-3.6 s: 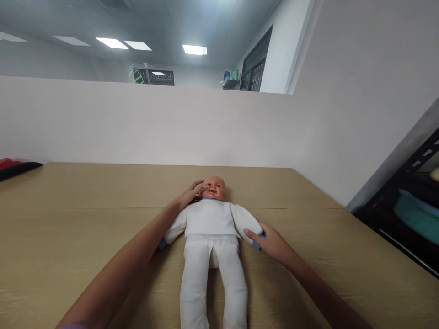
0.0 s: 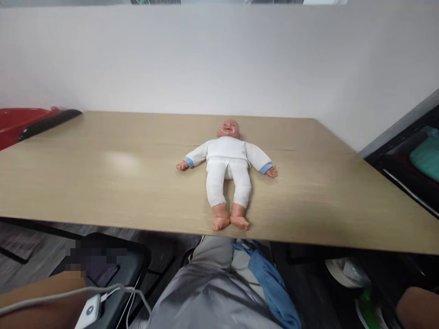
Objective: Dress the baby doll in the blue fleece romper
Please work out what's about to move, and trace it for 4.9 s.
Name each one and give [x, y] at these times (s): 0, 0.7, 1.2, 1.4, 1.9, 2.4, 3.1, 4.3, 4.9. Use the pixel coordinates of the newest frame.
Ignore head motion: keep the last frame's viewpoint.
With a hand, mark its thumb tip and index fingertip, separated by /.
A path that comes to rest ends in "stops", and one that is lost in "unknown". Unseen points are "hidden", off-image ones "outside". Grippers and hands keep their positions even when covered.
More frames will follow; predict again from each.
blue fleece romper: [269, 281] [269, 281] [263, 272] [262, 269] [266, 302] [278, 304] [249, 260] [247, 257] [259, 242]

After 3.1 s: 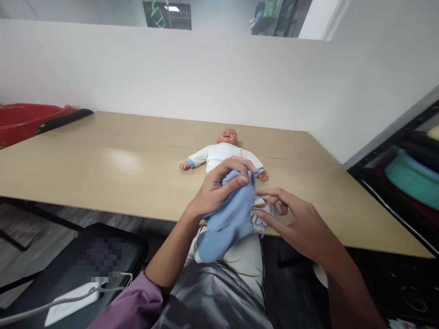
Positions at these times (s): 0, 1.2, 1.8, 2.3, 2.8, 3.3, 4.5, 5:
blue fleece romper: [230, 218] [230, 216] [238, 209] [248, 213] [268, 207] [248, 183] [236, 184] [240, 198]
left hand: [249, 178]/[248, 181] [243, 198]/[253, 202] [241, 204]/[233, 185] [240, 198]/[254, 183] [243, 193]/[240, 186] [239, 183]/[235, 179] [239, 190]/[239, 171] [235, 173]/[234, 175]
right hand: [255, 213]/[258, 201] [253, 188]/[262, 183] [255, 198]/[255, 182] [288, 173]/[279, 168] [320, 152]/[315, 161] [265, 150]/[260, 160] [237, 185]/[231, 178] [242, 208]/[237, 196]

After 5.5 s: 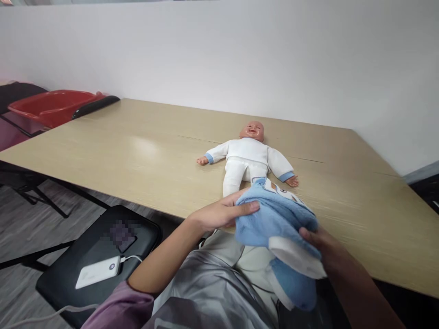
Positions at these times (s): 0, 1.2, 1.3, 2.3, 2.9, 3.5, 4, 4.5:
blue fleece romper: [278, 233] [255, 230] [251, 229] [237, 226] [241, 224] [249, 194] [248, 192] [247, 206]
left hand: [263, 211]/[274, 203] [232, 221]/[237, 218] [227, 218]/[231, 212] [220, 225]/[228, 203] [223, 215]/[227, 204] [233, 182]/[235, 173] [233, 171]/[237, 168] [224, 176]/[230, 175]
right hand: [293, 226]/[272, 216] [248, 224]/[250, 214] [248, 222]/[250, 217] [245, 222]/[239, 209] [244, 212]/[244, 193] [252, 189]/[249, 186] unknown

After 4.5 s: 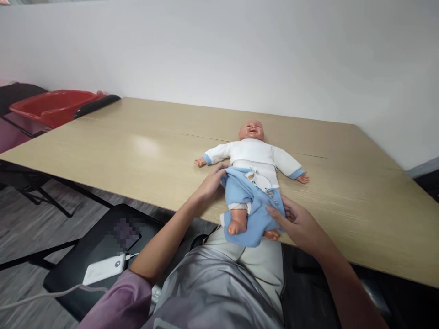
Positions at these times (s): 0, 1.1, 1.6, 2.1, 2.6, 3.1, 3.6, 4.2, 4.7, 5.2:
blue fleece romper: [252, 201] [268, 218] [275, 210] [279, 217] [281, 215] [285, 227] [288, 229] [288, 234] [284, 214] [282, 209]
left hand: [228, 173]/[234, 171] [272, 216]/[268, 207] [279, 198]/[278, 198] [288, 206]/[280, 204] [284, 210]/[285, 205] [284, 218]/[273, 216] [287, 223]/[278, 213] [285, 231]/[299, 215] [282, 215]/[281, 208] [278, 203]/[277, 197]
right hand: [264, 208]/[264, 209] [279, 221]/[268, 215] [284, 206]/[282, 216] [281, 224]/[278, 212] [289, 212]/[289, 207] [296, 230]/[302, 230] [301, 233]/[299, 232] [296, 237]/[287, 225] unknown

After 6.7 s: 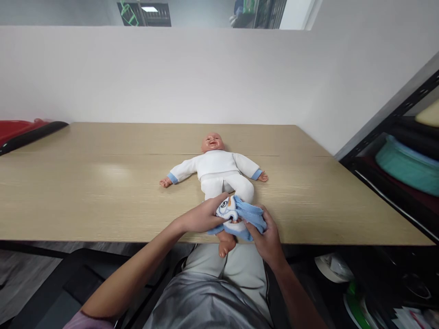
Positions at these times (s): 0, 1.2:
blue fleece romper: [240, 217] [237, 205]
left hand: [231, 219]/[235, 210] [241, 215]/[234, 200]
right hand: [245, 220]/[247, 214] [253, 197]/[250, 197]

